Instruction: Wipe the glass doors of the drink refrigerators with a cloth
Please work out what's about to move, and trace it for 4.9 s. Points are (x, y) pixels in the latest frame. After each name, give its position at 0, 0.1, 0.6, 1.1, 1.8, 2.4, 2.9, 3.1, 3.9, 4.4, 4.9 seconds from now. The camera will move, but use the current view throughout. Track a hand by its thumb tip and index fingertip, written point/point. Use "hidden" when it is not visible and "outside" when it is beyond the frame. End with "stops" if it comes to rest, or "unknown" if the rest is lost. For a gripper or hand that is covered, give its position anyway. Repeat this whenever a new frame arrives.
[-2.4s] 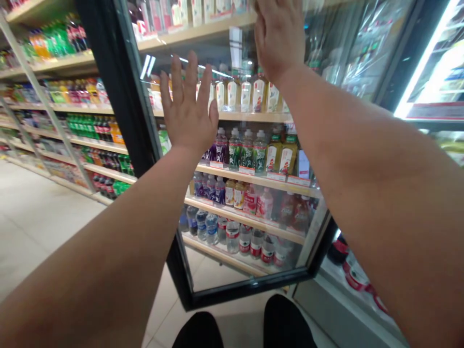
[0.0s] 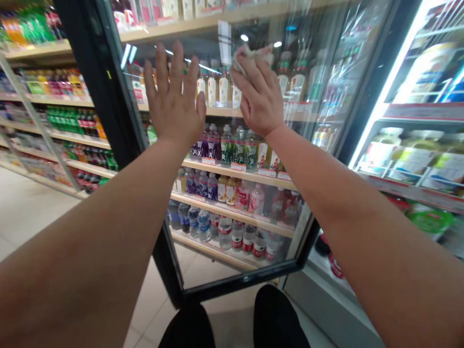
crumpled white and pink cloth: (252, 60) (254, 60) (258, 73) (304, 38) (307, 48) (319, 60) (312, 58) (315, 63) (296, 64) (293, 66) (307, 68)
right hand: (247, 96)/(229, 72) (250, 94)/(229, 71) (253, 109)/(232, 88) (291, 69)/(285, 34) (295, 74)/(292, 45) (306, 79)/(313, 52) (299, 81)/(301, 53) (301, 83)/(300, 56) (282, 92)/(278, 64) (276, 98)/(273, 71) (292, 92)/(292, 65)

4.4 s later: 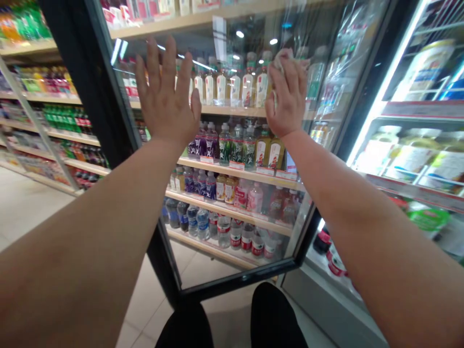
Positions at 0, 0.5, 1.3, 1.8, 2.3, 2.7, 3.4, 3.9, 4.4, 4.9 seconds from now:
crumpled white and pink cloth: (289, 63) (303, 65) (267, 105) (296, 86) (288, 89) (295, 71) (255, 86) (276, 84) (274, 97) (260, 121)
left hand: (202, 102)/(191, 56) (202, 103)/(191, 54) (198, 100)/(191, 55) (203, 96)/(190, 56) (202, 94)/(193, 54) (205, 94)/(194, 55) (197, 97)/(189, 55) (205, 145)/(200, 104) (201, 145)/(192, 105) (200, 143)/(191, 107)
right hand: (272, 95)/(268, 68) (288, 89)/(287, 62) (263, 130)/(249, 110) (281, 114)/(278, 87) (275, 112)/(269, 87) (280, 92)/(281, 65) (243, 119)/(234, 90) (258, 113)/(257, 83) (263, 121)/(259, 93) (252, 141)/(242, 118)

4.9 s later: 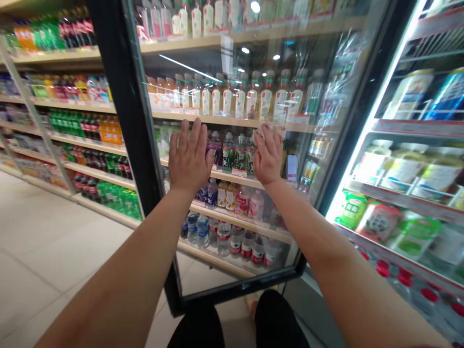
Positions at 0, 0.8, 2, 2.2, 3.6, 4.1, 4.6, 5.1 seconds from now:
crumpled white and pink cloth: (267, 134) (265, 143) (229, 194) (244, 192) (266, 216) (251, 228) (254, 222) (280, 217)
left hand: (213, 154)/(208, 122) (211, 157)/(208, 130) (211, 190)/(210, 169) (210, 190)/(211, 169) (218, 218)/(211, 201) (218, 221)/(209, 206) stops
right hand: (259, 151)/(250, 131) (258, 160)/(249, 143) (232, 208)/(218, 200) (243, 209)/(230, 202) (264, 230)/(253, 221) (249, 241)/(236, 234) (253, 236)/(241, 230) (273, 230)/(269, 216)

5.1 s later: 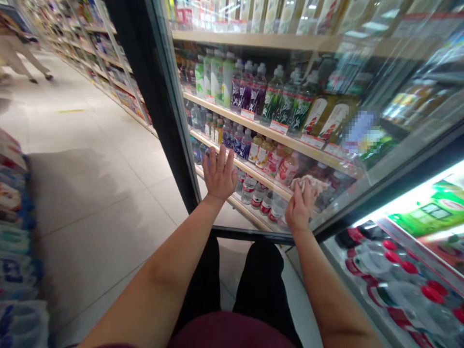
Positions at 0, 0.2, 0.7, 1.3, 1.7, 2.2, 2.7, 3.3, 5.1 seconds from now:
crumpled white and pink cloth: (309, 187) (351, 188) (323, 173) (282, 170) (266, 159) (259, 159) (257, 157) (272, 173) (301, 178)
right hand: (294, 196)/(295, 180) (330, 194)/(351, 180) (302, 181)/(317, 162) (266, 185)/(262, 166) (251, 175)/(245, 156) (247, 171)/(241, 151) (243, 166)/(234, 149) (262, 181)/(257, 164) (286, 186)/(291, 168)

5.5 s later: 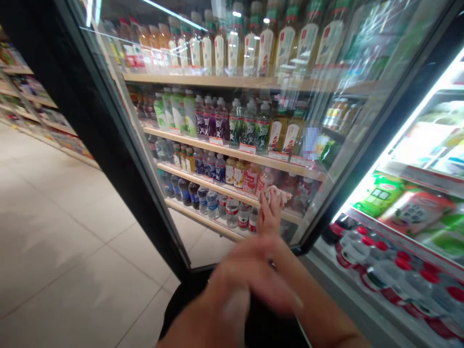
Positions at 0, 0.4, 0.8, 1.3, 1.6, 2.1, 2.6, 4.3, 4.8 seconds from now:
crumpled white and pink cloth: (276, 197) (265, 192) (259, 184) (240, 193) (265, 173) (264, 164) (253, 174) hidden (260, 159)
right hand: (267, 205)/(267, 190) (260, 203)/(261, 188) (248, 199)/(249, 183) (234, 205)/(228, 186) (253, 192)/(249, 172) (254, 184)/(257, 163) (246, 191)/(236, 173) unknown

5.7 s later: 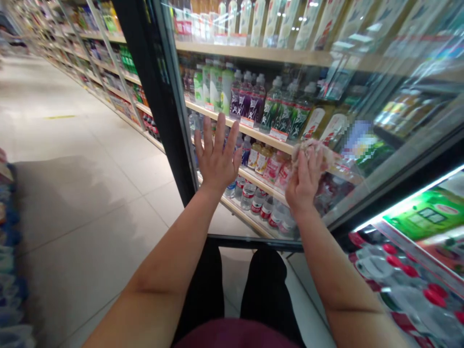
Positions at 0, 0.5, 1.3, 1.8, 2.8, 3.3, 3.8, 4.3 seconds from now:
crumpled white and pink cloth: (312, 157) (325, 168) (369, 176) (378, 190) (290, 175) (271, 149) (267, 158) (255, 144)
left hand: (242, 149)/(237, 124) (240, 150)/(236, 124) (242, 149)/(234, 125) (239, 150)/(235, 125) (238, 152)/(237, 127) (256, 174)/(267, 157) (258, 165)/(270, 161) (256, 156)/(268, 140)
right hand: (295, 177)/(297, 158) (304, 181)/(318, 163) (344, 182)/(369, 168) (362, 192)/(385, 187) (274, 183)/(282, 164) (255, 166)/(276, 138) (291, 150)/(302, 128) (289, 152)/(310, 128)

